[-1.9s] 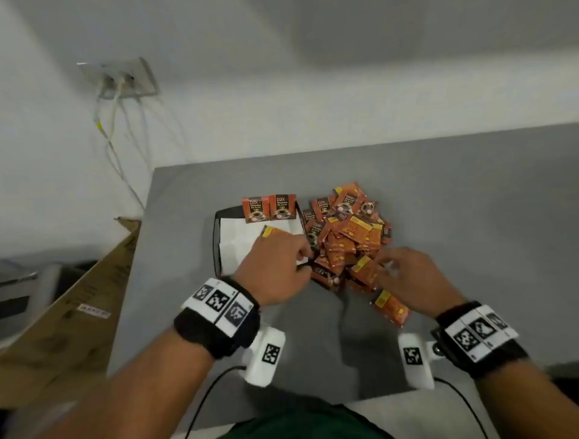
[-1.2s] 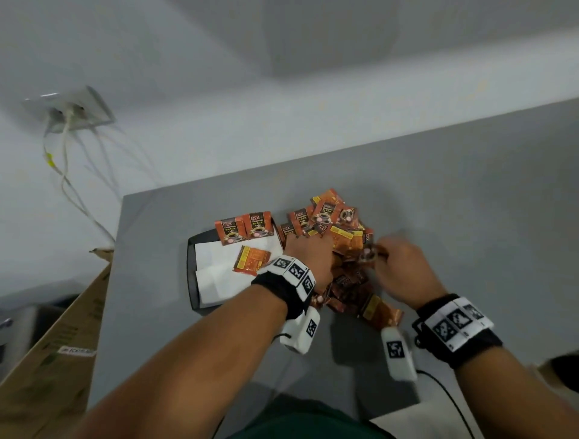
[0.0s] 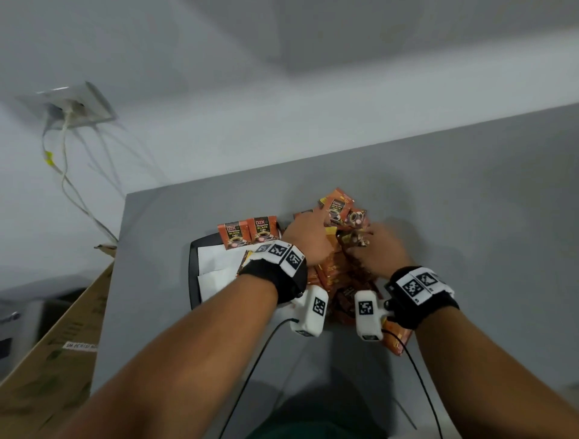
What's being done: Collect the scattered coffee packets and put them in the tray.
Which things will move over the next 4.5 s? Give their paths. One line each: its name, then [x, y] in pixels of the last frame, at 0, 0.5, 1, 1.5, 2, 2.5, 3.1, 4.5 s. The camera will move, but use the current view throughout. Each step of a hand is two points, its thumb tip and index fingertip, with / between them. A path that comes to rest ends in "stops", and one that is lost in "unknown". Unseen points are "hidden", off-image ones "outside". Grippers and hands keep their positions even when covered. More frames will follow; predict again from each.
bunch of orange coffee packets: [344, 244] [363, 250] [354, 251] [348, 243] [345, 242] [344, 243] [349, 240] [337, 201]
left hand: [324, 243]/[331, 215] [339, 273]/[355, 245] [342, 260]/[341, 249] [321, 235]/[321, 231] [318, 249]/[315, 250] [317, 262]/[318, 258] [321, 248]/[327, 238] [322, 210]/[320, 211]
right hand: [350, 249]/[352, 246] [382, 241]/[381, 250] [369, 243]/[370, 254] [360, 247]/[358, 244] [356, 248]/[353, 243] [349, 249]/[350, 244] [359, 249]/[362, 247] [341, 197]/[341, 201]

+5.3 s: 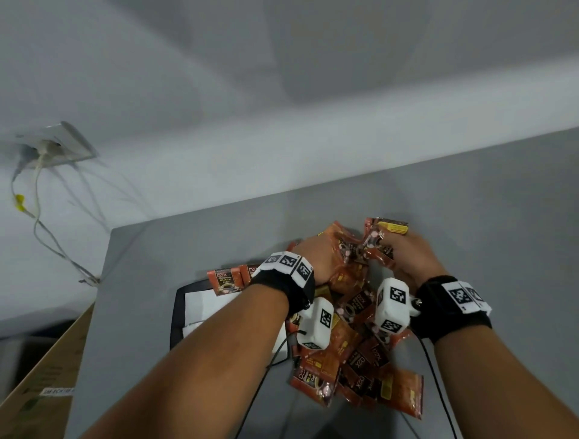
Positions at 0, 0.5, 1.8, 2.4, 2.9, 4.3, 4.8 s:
bunch of orange coffee packets: [362, 243] [228, 320] [222, 346] hidden hidden hidden [255, 359]
left hand: [339, 258]/[335, 257] [222, 323]/[212, 305] [222, 360]/[222, 336] [323, 299]/[331, 292] [323, 304]/[333, 283] [311, 256]/[300, 243] [309, 235]/[310, 241]
right hand: [374, 240]/[368, 232] [257, 321]/[250, 304] [231, 372]/[243, 332] [345, 314]/[333, 285] [355, 295]/[354, 293] [348, 280]/[350, 272] [354, 257]/[358, 249]

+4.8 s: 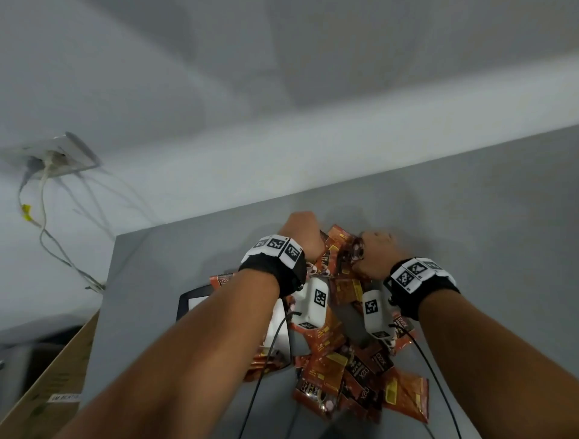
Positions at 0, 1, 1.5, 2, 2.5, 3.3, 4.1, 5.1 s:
bunch of orange coffee packets: [264, 364] [264, 364] [264, 364] [225, 371] [227, 367] hidden hidden hidden
left hand: [310, 239]/[312, 245] [321, 257]/[320, 255] [297, 217]/[298, 214] [211, 349]/[214, 330] [206, 376]/[217, 338] [293, 291]/[301, 279] [319, 316]/[327, 301] [328, 274]/[331, 257]
right hand: [356, 260]/[360, 252] [340, 241]/[345, 242] [357, 212]/[352, 210] [248, 348]/[232, 331] [227, 388]/[237, 350] [339, 281]/[334, 278] [355, 288]/[356, 290] [349, 274]/[361, 258]

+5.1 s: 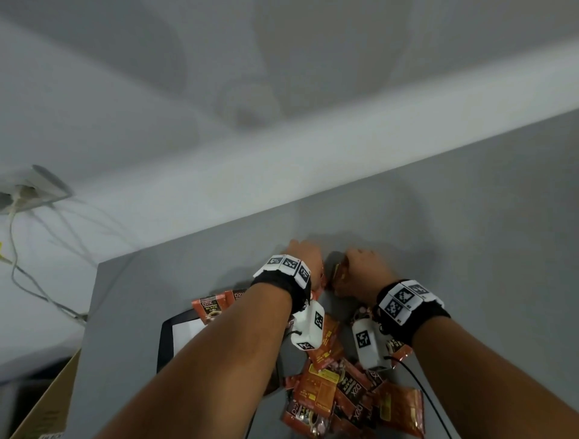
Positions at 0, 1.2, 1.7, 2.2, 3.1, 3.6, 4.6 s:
left hand: [315, 288]/[316, 269] [316, 325]/[317, 311] [317, 344]/[328, 322] [338, 387]/[338, 365] [346, 392]/[350, 364] [340, 361]/[335, 338] [179, 353]/[175, 342]
right hand: [336, 286]/[348, 268] [360, 318]/[357, 321] [369, 338]/[372, 341] [373, 360]/[369, 329] [385, 359]/[376, 356] [365, 391]/[363, 353] [370, 351]/[365, 335]

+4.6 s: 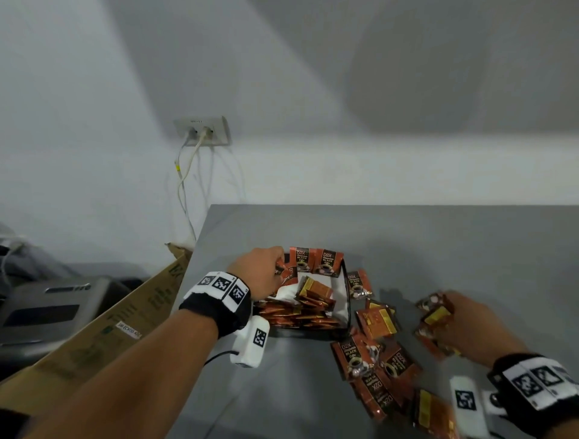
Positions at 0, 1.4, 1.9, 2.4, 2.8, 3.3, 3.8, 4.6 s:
left hand: [283, 275]/[282, 266] [294, 293]/[298, 271] [364, 329]/[374, 328] [375, 354]/[376, 348] [370, 355]/[368, 354] [384, 384]/[407, 370] [373, 373]/[392, 366] [392, 407]/[403, 379]
right hand: [436, 329]/[435, 314] [295, 301]/[307, 269] [374, 329]/[368, 315] [392, 330]/[383, 314] [432, 344]/[431, 330] [413, 388]/[409, 368] [429, 374]/[433, 367] [430, 423]/[434, 405]

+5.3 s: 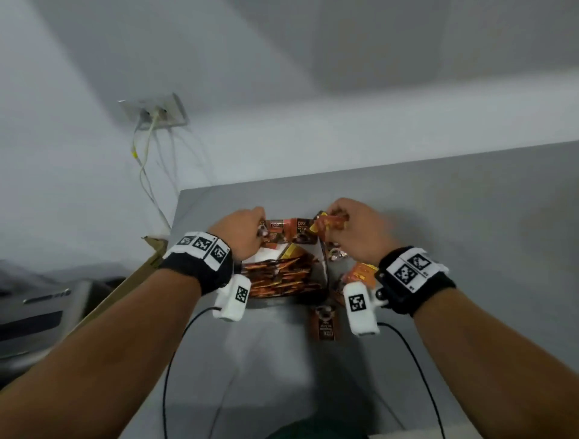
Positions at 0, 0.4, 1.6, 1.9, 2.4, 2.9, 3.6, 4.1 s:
orange and black coffee packet: [336, 253] [336, 253] [336, 253] [336, 253] [336, 253] hidden hidden [344, 240]
orange coffee packet with yellow label: [362, 274] hidden [376, 279] [367, 266] hidden hidden hidden hidden
orange and black coffee packet: [353, 291] [353, 291] [353, 291] [353, 291] [345, 293] [321, 230] hidden hidden
left hand: [262, 236]/[262, 227] [250, 261]/[264, 250] [326, 345]/[341, 323] [329, 342]/[340, 322] [292, 238]/[296, 229] [260, 247]/[269, 245] [259, 249]/[265, 241] [255, 244]/[261, 241]
right hand: [323, 233]/[325, 221] [285, 257]/[275, 248] [367, 286]/[377, 272] [371, 268]/[368, 264] [344, 305]/[353, 282] [321, 237]/[321, 235] [319, 217]/[314, 217] [344, 239]/[346, 235]

